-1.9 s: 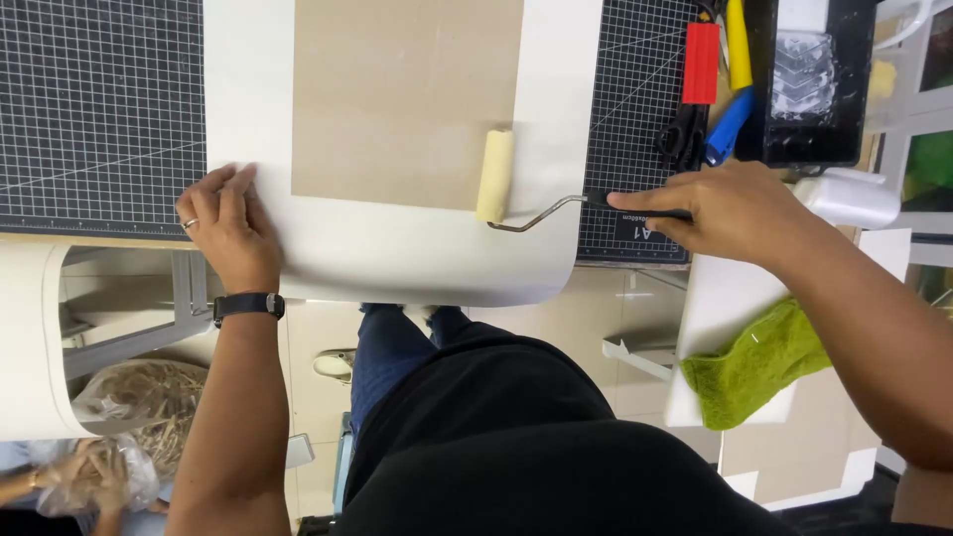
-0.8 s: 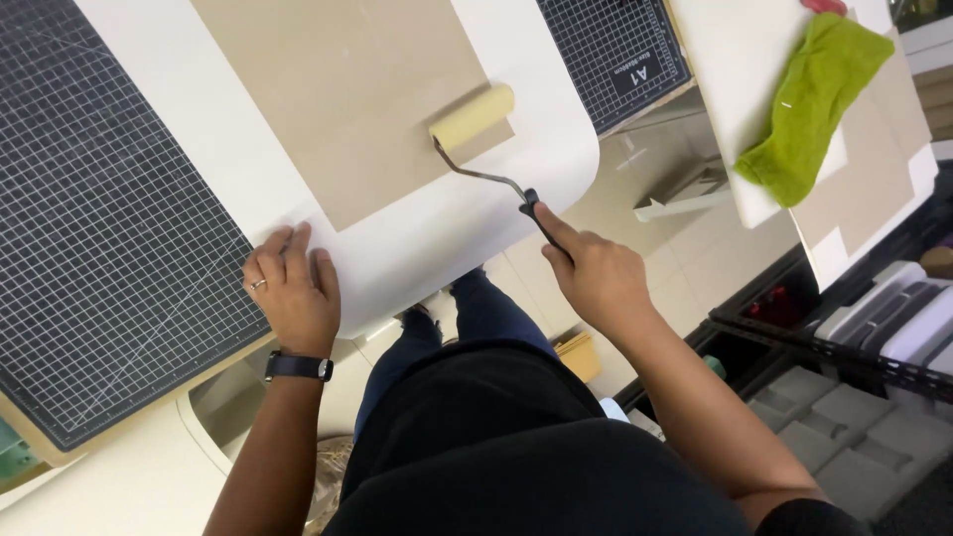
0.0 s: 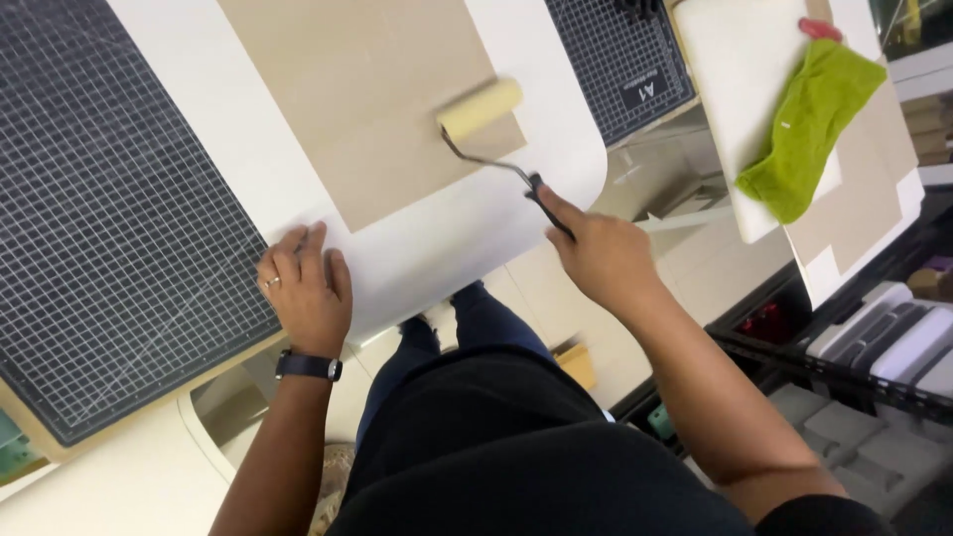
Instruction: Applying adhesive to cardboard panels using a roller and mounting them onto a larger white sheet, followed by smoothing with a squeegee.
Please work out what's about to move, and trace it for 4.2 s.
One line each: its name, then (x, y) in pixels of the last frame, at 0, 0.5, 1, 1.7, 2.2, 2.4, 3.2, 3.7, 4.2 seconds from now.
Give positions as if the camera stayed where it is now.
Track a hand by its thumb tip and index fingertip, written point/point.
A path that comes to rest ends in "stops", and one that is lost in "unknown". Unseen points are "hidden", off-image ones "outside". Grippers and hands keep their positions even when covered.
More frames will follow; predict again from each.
paint roller with black handle: (499, 164) (488, 171) (476, 153) (417, 21) (468, 127) outside outside outside outside
left hand: (331, 249)/(320, 225) (326, 253)/(316, 227) (327, 253)/(319, 227) (325, 255)/(317, 229) (325, 254)/(317, 228) (329, 253)/(319, 228) (379, 251)/(321, 219) (380, 240)/(321, 216) (381, 236)/(322, 211)
right hand: (554, 232)/(543, 197) (548, 245)/(540, 207) (535, 229)/(527, 188) (464, 96)/(457, 52) (521, 204)/(517, 161) (453, 48)/outside outside outside outside

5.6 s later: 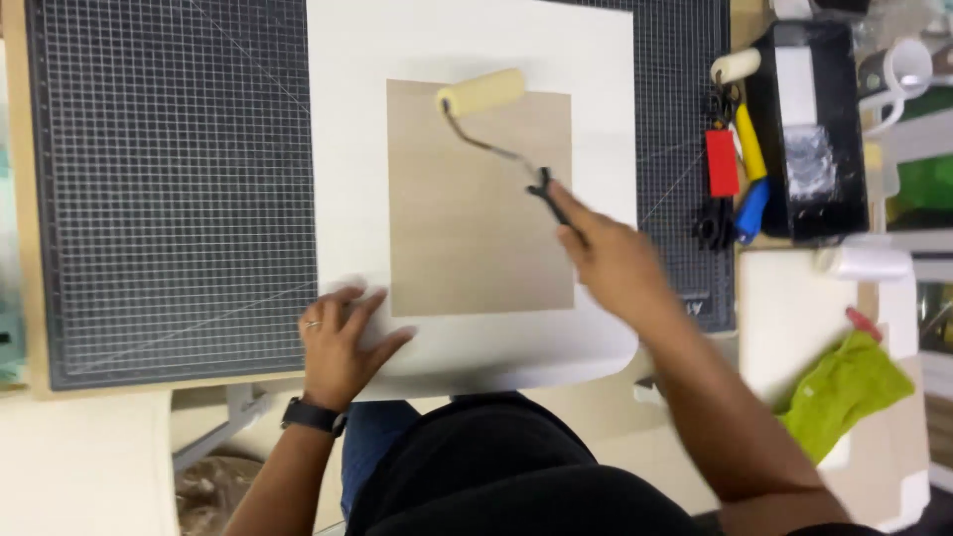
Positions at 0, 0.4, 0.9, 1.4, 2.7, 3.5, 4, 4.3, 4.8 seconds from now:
paint roller with black handle: (506, 153) (428, 249) (412, 221) (412, 182) (490, 234) (792, 287) (827, 222) stops
left hand: (409, 338)/(385, 294) (382, 332)/(376, 292) (364, 325)/(362, 301) (337, 309)/(347, 303) (354, 316)/(357, 310) (365, 315)/(370, 303) (367, 296)/(374, 268) (379, 288)/(378, 256) (383, 274)/(388, 255)
right hand: (563, 233)/(552, 191) (426, 338)/(438, 288) (397, 304)/(414, 256) (400, 261)/(413, 220) (479, 313)/(494, 275) (791, 382)/(814, 347) (841, 272)/(846, 255) (609, 258)/(613, 239) (577, 228)/(576, 227)

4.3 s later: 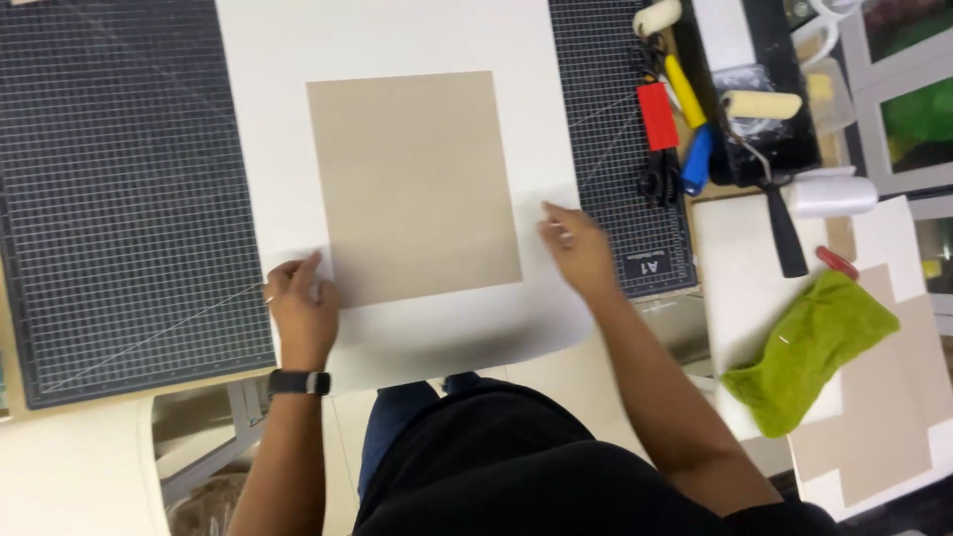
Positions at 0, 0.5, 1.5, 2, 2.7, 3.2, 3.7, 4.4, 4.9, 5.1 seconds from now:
brown cardboard panel: (415, 188) (414, 190) (417, 75) (413, 49) (416, 186) stops
left hand: (320, 287)/(315, 256) (320, 272)/(326, 254) (290, 149)/(239, 82) (292, 140)/(257, 77) (316, 233)/(319, 205) stops
right hand: (542, 227)/(544, 208) (509, 203)/(513, 203) (527, 120)/(549, 87) (524, 95)/(538, 69) (510, 207)/(509, 187) stops

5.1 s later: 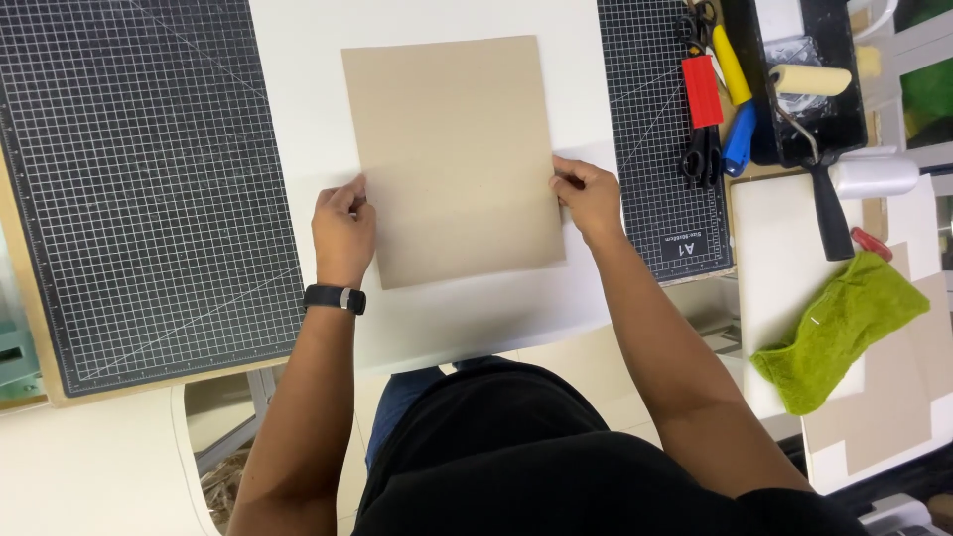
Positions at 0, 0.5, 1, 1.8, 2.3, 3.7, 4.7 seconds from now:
left hand: (361, 211)/(360, 182) (359, 210)/(361, 182) (361, 212)/(361, 183) (377, 304)/(377, 284) (381, 300)/(378, 281) (369, 274)/(362, 264) (385, 186)/(383, 162)
right hand: (554, 181)/(553, 162) (553, 182)/(553, 160) (553, 183)/(554, 161) (576, 266)/(574, 254) (566, 269)/(568, 258) (601, 249)/(602, 236) (556, 190)/(560, 172)

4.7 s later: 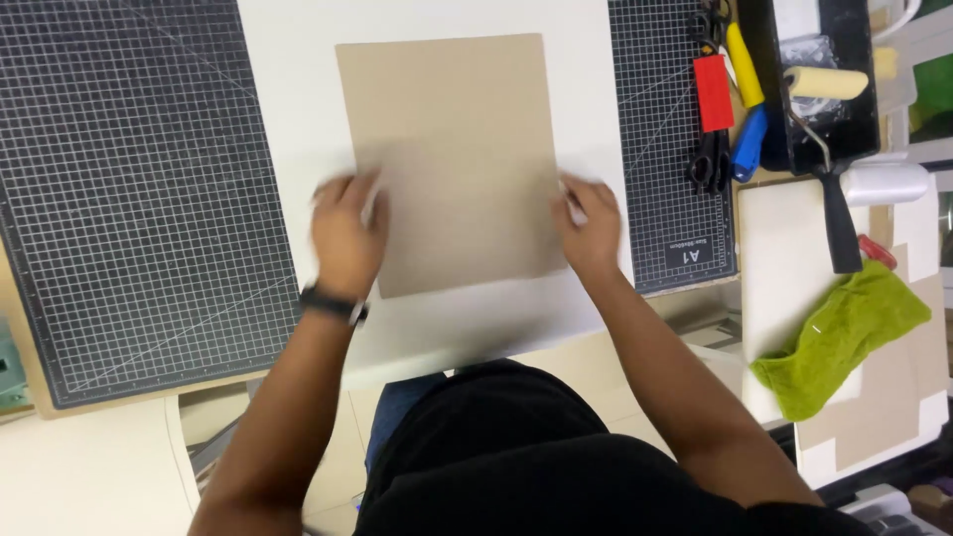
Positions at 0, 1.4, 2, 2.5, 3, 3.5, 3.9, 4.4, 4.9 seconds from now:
large white sheet: (444, 176) (444, 176) (451, 228) (440, 236) (415, 250) (456, 187) (445, 135) (451, 169) (451, 169)
red squeegee: (713, 92) (713, 92) (713, 92) (713, 92) (713, 92) (713, 92) (713, 92) (734, 63) (522, 209)
left hand: (381, 194)/(378, 169) (330, 325)/(296, 310) (328, 392)/(334, 371) (251, 284)/(328, 252) (390, 329)/(393, 217) (507, 231)/(515, 169) (489, 223)/(463, 160) (576, 313)/(582, 258) (435, 157)/(398, 112)
right hand: (558, 197)/(563, 179) (487, 221)/(513, 167) (411, 240)/(430, 192) (430, 229)/(460, 196) (410, 242)/(394, 195) (580, 247)/(587, 217) (717, 140)/(732, 131) (727, 74)/(743, 86) (527, 215)/(516, 200)

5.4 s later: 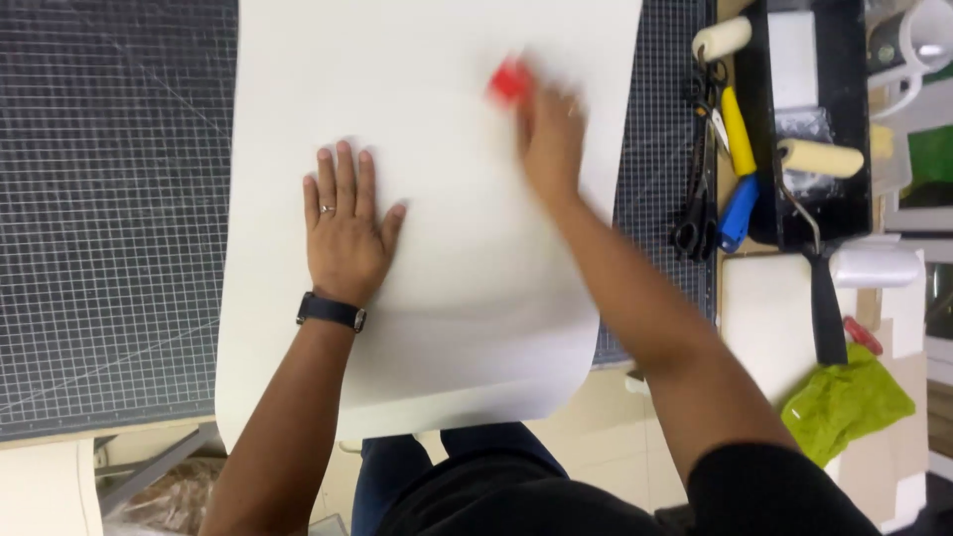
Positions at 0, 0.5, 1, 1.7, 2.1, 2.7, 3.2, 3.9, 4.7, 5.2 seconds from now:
red squeegee: (517, 83) (448, 110) (390, 75) (501, 41) (376, 22) (341, 150) (306, 274) (340, 278) (476, 281) (527, 243)
left hand: (403, 204)/(365, 152) (345, 200)/(308, 152) (305, 195)/(288, 146) (305, 209)/(297, 156) (312, 207)/(305, 155) (298, 208)/(296, 160) (260, 232)/(260, 185) (275, 273)/(281, 226) (391, 265)/(389, 212) (489, 213)/(478, 160)
right hand: (525, 105)/(525, 67) (467, 134)/(463, 98) (409, 99)/(399, 54) (507, 68)/(517, 23) (381, 48)/(390, 2) (346, 174)/(348, 134) (309, 294)/(310, 258) (339, 296)/(345, 266) (475, 298)/(483, 275) (529, 258)/(534, 232)

